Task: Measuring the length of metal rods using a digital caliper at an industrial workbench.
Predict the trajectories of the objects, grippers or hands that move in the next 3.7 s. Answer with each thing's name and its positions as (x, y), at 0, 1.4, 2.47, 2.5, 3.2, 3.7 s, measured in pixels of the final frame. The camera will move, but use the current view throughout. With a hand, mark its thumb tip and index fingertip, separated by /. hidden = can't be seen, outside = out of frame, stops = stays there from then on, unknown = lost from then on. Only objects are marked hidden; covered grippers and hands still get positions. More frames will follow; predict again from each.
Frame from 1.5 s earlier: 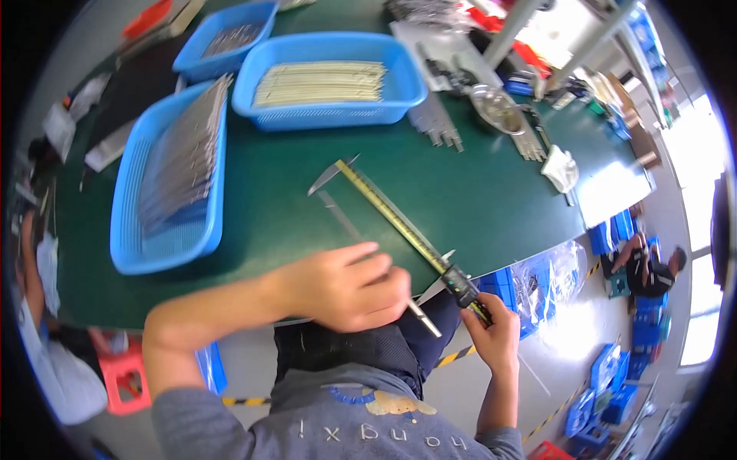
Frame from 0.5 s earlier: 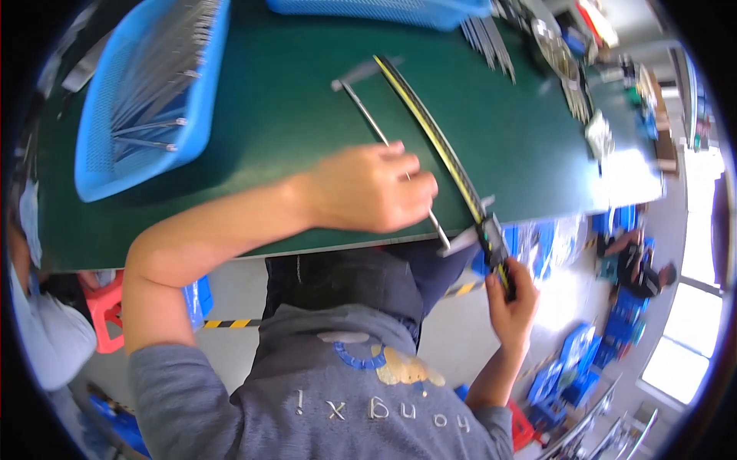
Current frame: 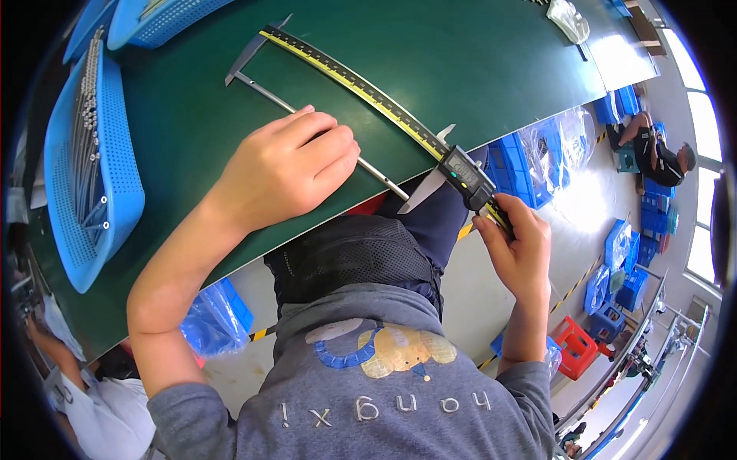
thin metal rod: (325, 136) outside hidden hidden hidden hidden
thin metal rod: hidden hidden (179, 204) (225, 179) (331, 135) (319, 141)
left hand: (333, 162)/(348, 148) outside (178, 200)/(175, 196) (236, 193)/(238, 189) (353, 175)/(351, 167) (333, 170)/(344, 161)
right hand: (476, 218)/(492, 200) (476, 203)/(492, 192) (471, 205)/(486, 189) (478, 205)/(492, 189) (478, 216)/(493, 196) (470, 221)/(486, 203)

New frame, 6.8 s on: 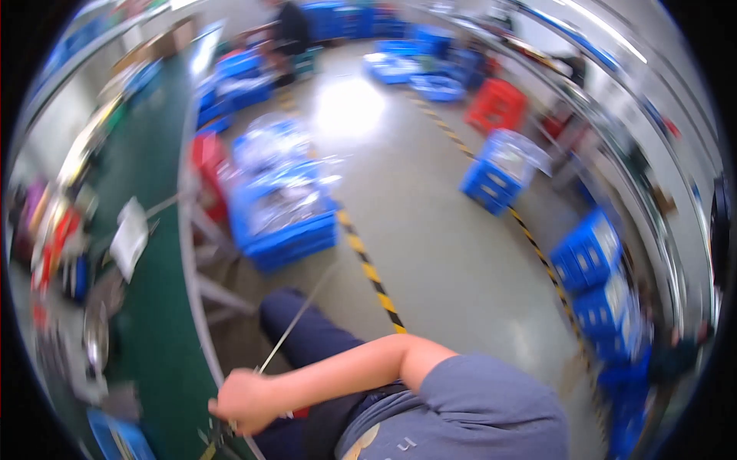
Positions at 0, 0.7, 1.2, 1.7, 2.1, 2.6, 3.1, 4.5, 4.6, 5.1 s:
digital caliper: (219, 439) (209, 405) (215, 410) (216, 391) (225, 395) (227, 399) (232, 402) (238, 423) (240, 426) (243, 432)
thin metal rod: hidden outside hidden (232, 455) (235, 459) (237, 459) (238, 459) outside stops
right hand: (247, 423)/(232, 403) (257, 370)/(231, 352) (263, 378)/(235, 362) (275, 360)/(259, 343) (286, 368)/(267, 349) (288, 373)/(270, 356) (294, 376)/(272, 361) (294, 406)/(294, 379) (293, 408)/(297, 381) (302, 418)/(292, 389)

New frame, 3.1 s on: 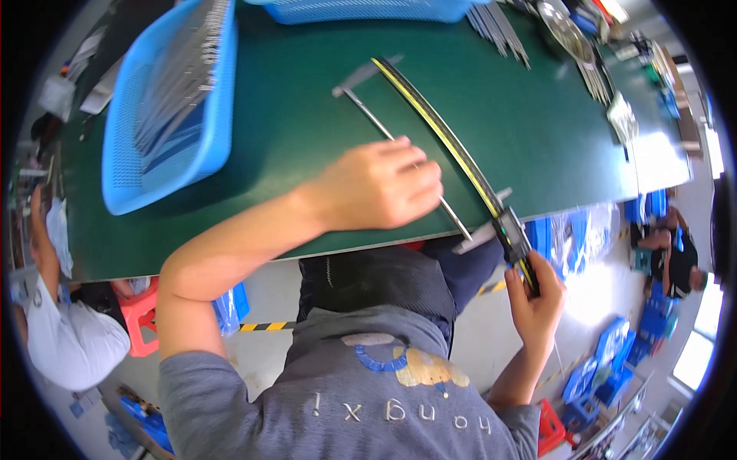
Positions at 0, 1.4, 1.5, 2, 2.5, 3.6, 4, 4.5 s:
digital caliper: (466, 167) (453, 174) (449, 175) (449, 182) (451, 173) (467, 155) (461, 159) (461, 163)
thin metal rod: (412, 161) (394, 168) (391, 168) (386, 170) (425, 153) hidden hidden hidden
thin metal rod: hidden hidden hidden hidden hidden (176, 127) (398, 169) (409, 166)
left hand: (414, 195)/(427, 187) (386, 178)/(405, 174) (383, 176)/(404, 172) (380, 173)/(409, 167) (405, 142)/(420, 136) (183, 137)/(172, 131) (404, 196)/(429, 189) (417, 195)/(430, 186)
right hand: (508, 271)/(526, 252) (485, 268)/(510, 275) (483, 267)/(507, 276) (472, 276)/(501, 270) (485, 270)/(502, 264) (513, 255)/(527, 249) (506, 261)/(522, 246) (503, 266)/(522, 250)

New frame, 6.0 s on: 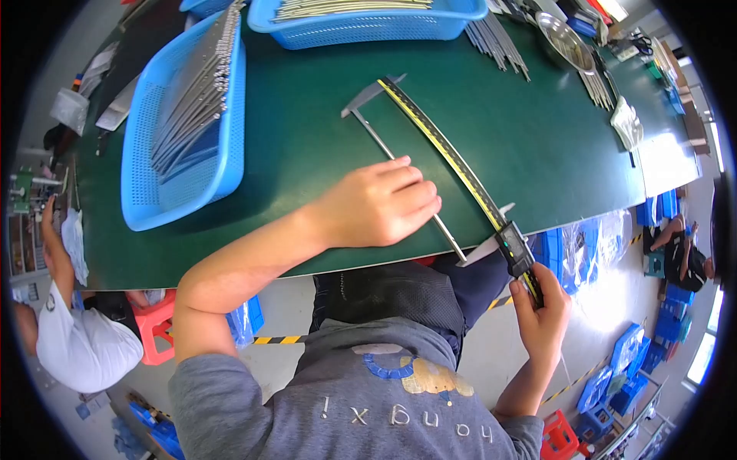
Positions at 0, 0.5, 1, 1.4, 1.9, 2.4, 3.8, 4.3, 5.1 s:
digital caliper: (469, 179) (457, 179) (453, 192) (445, 188) (434, 188) (439, 176) (457, 174) (462, 173) (456, 176)
thin metal rod: (411, 182) (404, 183) (395, 184) (384, 180) outside outside hidden hidden hidden
thin metal rod: hidden hidden hidden hidden hidden hidden (411, 195) (403, 182) (398, 180)
left hand: (414, 210)/(431, 202) (403, 201)/(425, 193) (393, 198)/(415, 190) (385, 195)/(407, 186) outside (311, 8)/(317, 2) (402, 205)/(423, 198) (398, 198)/(414, 189) (389, 187)/(414, 176)
right hand: (513, 285)/(531, 268) (504, 285)/(522, 275) (489, 285)/(510, 281) (485, 281)/(508, 271) (464, 264)/(479, 259) (463, 256)/(480, 257) (505, 275)/(523, 266) (510, 277)/(528, 267) (506, 283)/(522, 272)

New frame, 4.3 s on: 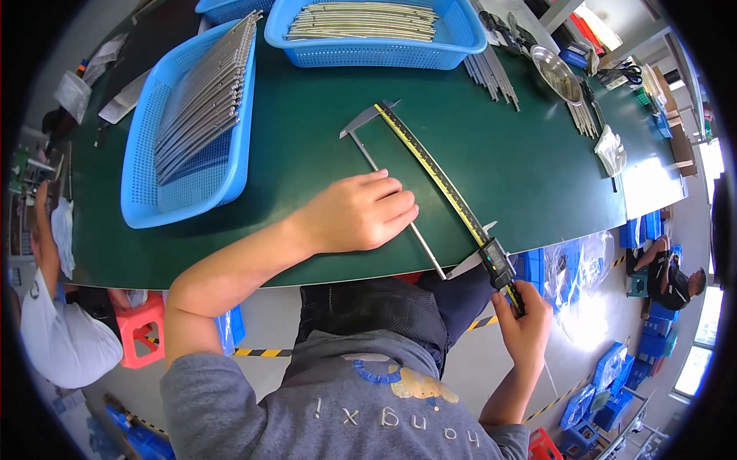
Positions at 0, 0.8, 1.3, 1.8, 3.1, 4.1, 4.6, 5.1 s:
digital caliper: (453, 198) (446, 201) (441, 209) (436, 208) (450, 191) (445, 193) (443, 196) (441, 204)
thin metal rod: (398, 204) (394, 201) (385, 202) (384, 202) hidden hidden hidden hidden
thin metal rod: hidden hidden hidden hidden (183, 125) (396, 197) (389, 196) (388, 199)
left hand: (393, 218)/(409, 210) (385, 207)/(409, 198) (376, 204)/(398, 196) (377, 203)/(399, 195) (205, 143)/(197, 132) (399, 222)/(411, 214) (389, 213)/(408, 206) (381, 211)/(402, 207)
right hand: (494, 296)/(511, 287) (490, 301)/(506, 291) (478, 299)/(494, 297) (474, 295)/(493, 292) (497, 284)/(510, 271) (492, 292)/(508, 280) (490, 294)/(505, 284) (481, 293)/(497, 291)

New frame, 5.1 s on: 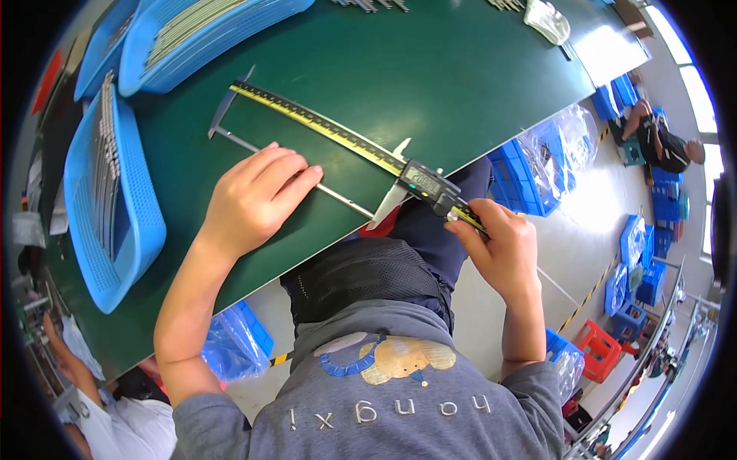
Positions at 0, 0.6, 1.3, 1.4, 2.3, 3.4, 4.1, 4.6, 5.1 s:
digital caliper: (362, 146) (356, 149) (358, 160) (353, 157) (355, 140) (367, 128) (359, 134) (361, 140) (362, 150)
thin metal rod: (295, 171) (290, 175) outside outside outside outside outside hidden hidden
thin metal rod: hidden hidden hidden hidden (97, 219) (301, 171) (296, 166) (294, 169) (293, 176)
left hand: (295, 187)/(311, 173) (291, 190)/(308, 173) outside outside (101, 218)/(91, 218) (345, 204)/(344, 193) (322, 195)/(336, 180) (317, 197)/(334, 178) (303, 192)/(328, 172)
right hand: (448, 226)/(469, 216) (440, 227)/(463, 213) (427, 227)/(451, 222) (426, 227)/(448, 219) (448, 211)/(464, 197) (461, 210)/(476, 193) (457, 222)/(469, 201) (452, 223)/(469, 207) (444, 230)/(463, 209)

